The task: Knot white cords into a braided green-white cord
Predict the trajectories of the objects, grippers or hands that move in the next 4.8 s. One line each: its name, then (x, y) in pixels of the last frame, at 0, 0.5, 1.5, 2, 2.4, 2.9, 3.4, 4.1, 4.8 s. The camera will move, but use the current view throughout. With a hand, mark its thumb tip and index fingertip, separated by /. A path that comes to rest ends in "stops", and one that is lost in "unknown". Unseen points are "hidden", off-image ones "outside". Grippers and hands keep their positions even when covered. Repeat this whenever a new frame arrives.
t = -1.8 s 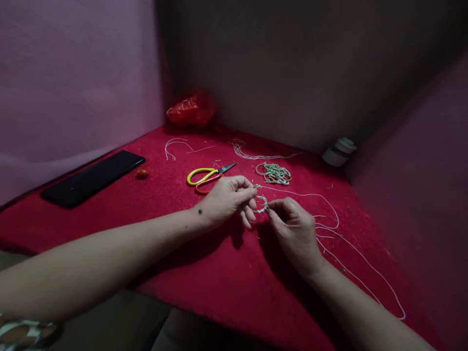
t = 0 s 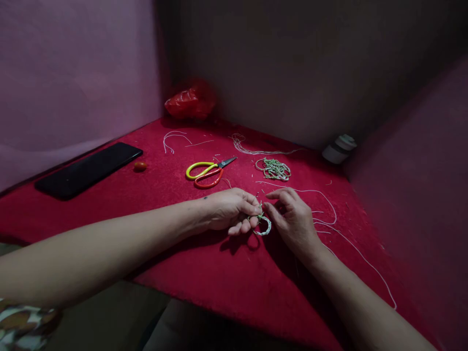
braided green-white cord loop: (263, 225) (261, 217) (263, 215) (264, 214) (265, 215) (265, 216) (267, 214) (265, 214) (262, 214)
left hand: (263, 213)/(258, 213) (262, 203)/(259, 203) (261, 207)/(260, 206) (258, 209)/(261, 202) (260, 206)/(260, 203) (262, 208)/(262, 204) (259, 213)/(265, 209) (265, 211)/(263, 210) (259, 211)/(260, 213)
right hand: (269, 203)/(267, 201) (265, 204)/(256, 216) (265, 211)/(261, 205) (268, 211)/(266, 207) (268, 209)/(265, 206) (263, 209)/(263, 208) (265, 210)/(269, 207) (263, 210)/(268, 207) (261, 211)/(259, 212)

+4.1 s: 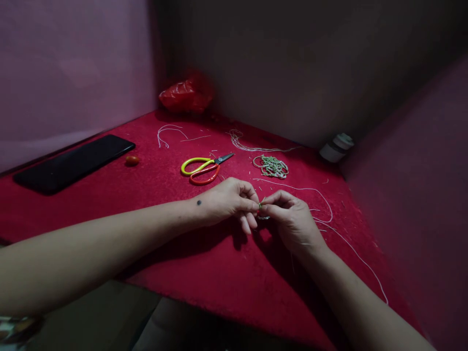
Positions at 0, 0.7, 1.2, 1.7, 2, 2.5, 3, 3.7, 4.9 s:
right hand: (260, 208)/(266, 205) (258, 209)/(256, 210) (259, 208)/(259, 207) (258, 209)/(259, 206) (260, 209)/(259, 205) (262, 210)/(262, 205) (258, 213)/(262, 203) (258, 209)/(261, 205) (263, 202)/(263, 199)

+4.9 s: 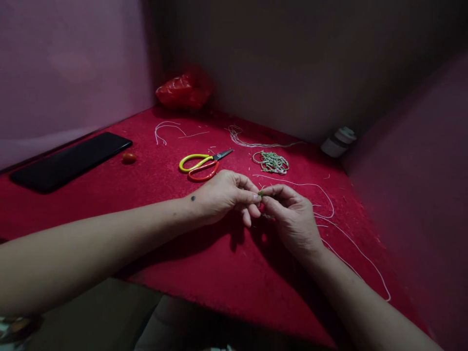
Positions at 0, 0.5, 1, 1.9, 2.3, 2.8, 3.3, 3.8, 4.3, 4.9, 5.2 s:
braided green-white cord loop: (263, 203) (264, 206) (259, 213) (260, 210) (257, 210) (255, 212) (252, 216) (250, 220) (253, 218) (252, 223) (252, 224)
left hand: (262, 200)/(261, 201) (261, 200)/(261, 203) (256, 207)/(258, 210) (256, 204)/(258, 203) (256, 206)/(257, 207) (251, 208)/(255, 208) (259, 194)/(255, 200) (251, 202)/(251, 207) (257, 196)/(255, 197) (260, 199)/(254, 200) (257, 199)/(245, 198)
right hand: (263, 197)/(262, 195) (259, 200)/(261, 198) (261, 207)/(254, 208) (261, 204)/(254, 206) (259, 205)/(253, 209) (258, 208)/(251, 209) (255, 211)/(250, 215) (254, 214)/(247, 220) (252, 212)/(247, 217) (250, 215)/(245, 221) (249, 218)/(251, 225)

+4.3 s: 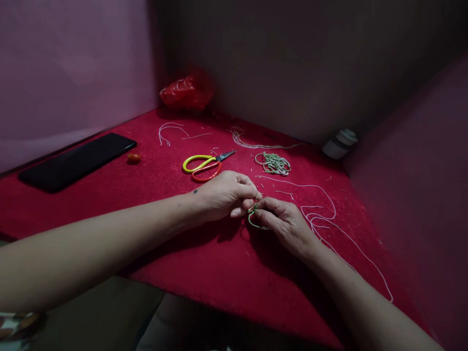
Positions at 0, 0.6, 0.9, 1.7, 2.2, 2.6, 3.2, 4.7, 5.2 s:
braided green-white cord loop: (256, 218) (255, 223) (256, 224) (257, 229) (254, 252) (258, 258) (260, 249) (255, 224) (256, 227)
short thin white cord: hidden hidden hidden hidden (250, 228) (242, 227) (245, 219) hidden hidden
left hand: (261, 197)/(259, 198) (263, 199)/(257, 200) (261, 200)/(249, 199) (264, 196)/(254, 197) (259, 213)/(250, 209) (253, 205)/(244, 202) (251, 196)/(242, 193) (250, 218)/(242, 222) (246, 207)/(233, 212)
right hand: (255, 212)/(250, 218) (253, 216)/(248, 221) (252, 218)/(254, 225) (253, 218)/(238, 206) (253, 241)/(262, 250) (253, 244)/(258, 255) (258, 238)/(262, 249) (256, 217)/(252, 227) (254, 218)/(257, 230)

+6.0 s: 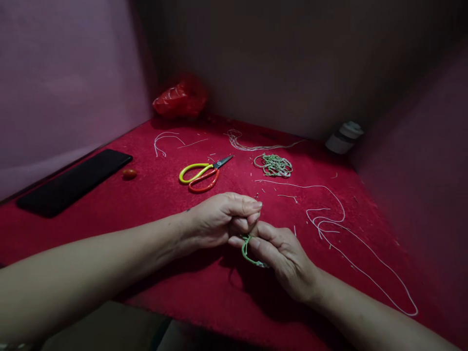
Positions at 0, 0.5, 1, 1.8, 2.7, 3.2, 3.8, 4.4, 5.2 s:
braided green-white cord loop: (252, 252) (253, 261) (254, 240) (254, 237) (261, 220) (265, 210) (271, 206) (268, 212) (274, 211)
short thin white cord: hidden hidden hidden hidden hidden hidden (253, 280) (270, 154) hidden
left hand: (264, 212)/(249, 222) (266, 216)/(251, 229) (248, 215)/(260, 207) (256, 218)/(257, 221) (262, 215)/(271, 211) unknown
right hand: (251, 242)/(246, 253) (249, 248)/(251, 262) (254, 231)/(254, 244) (252, 235)/(251, 235) (256, 225)/(254, 230) (265, 216)/(269, 214) (272, 210)/(276, 210) (273, 210)/(269, 202) (285, 196)/(276, 198)

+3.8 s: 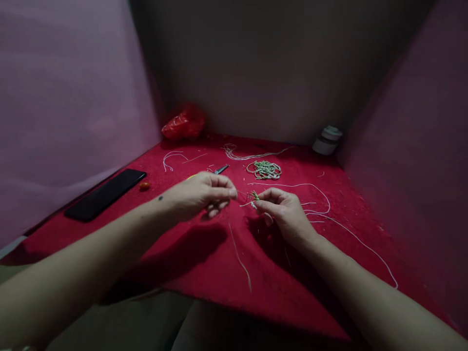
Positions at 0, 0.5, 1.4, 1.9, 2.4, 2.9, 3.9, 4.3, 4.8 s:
braided green-white cord loop: (254, 200) (252, 205) (258, 204) (258, 206) (259, 208) (258, 204) (253, 224) (256, 227) (253, 220)
short thin white cord: (238, 253) (249, 159) hidden hidden hidden hidden hidden hidden hidden
left hand: (240, 197)/(235, 202) (248, 164)/(252, 157) (259, 195)/(255, 200) (258, 197)/(255, 200) (258, 197)/(253, 198) (256, 198)/(252, 200) (257, 207)/(257, 206) (258, 208)/(253, 211) (257, 204)/(253, 206)
right hand: (255, 203)/(259, 203) (255, 202)/(254, 197) (264, 190)/(260, 194) (257, 198)/(256, 200) (259, 194)/(257, 197) (259, 196)/(258, 194) (256, 215)/(254, 215) (257, 215)/(256, 219) (257, 204)/(256, 210)

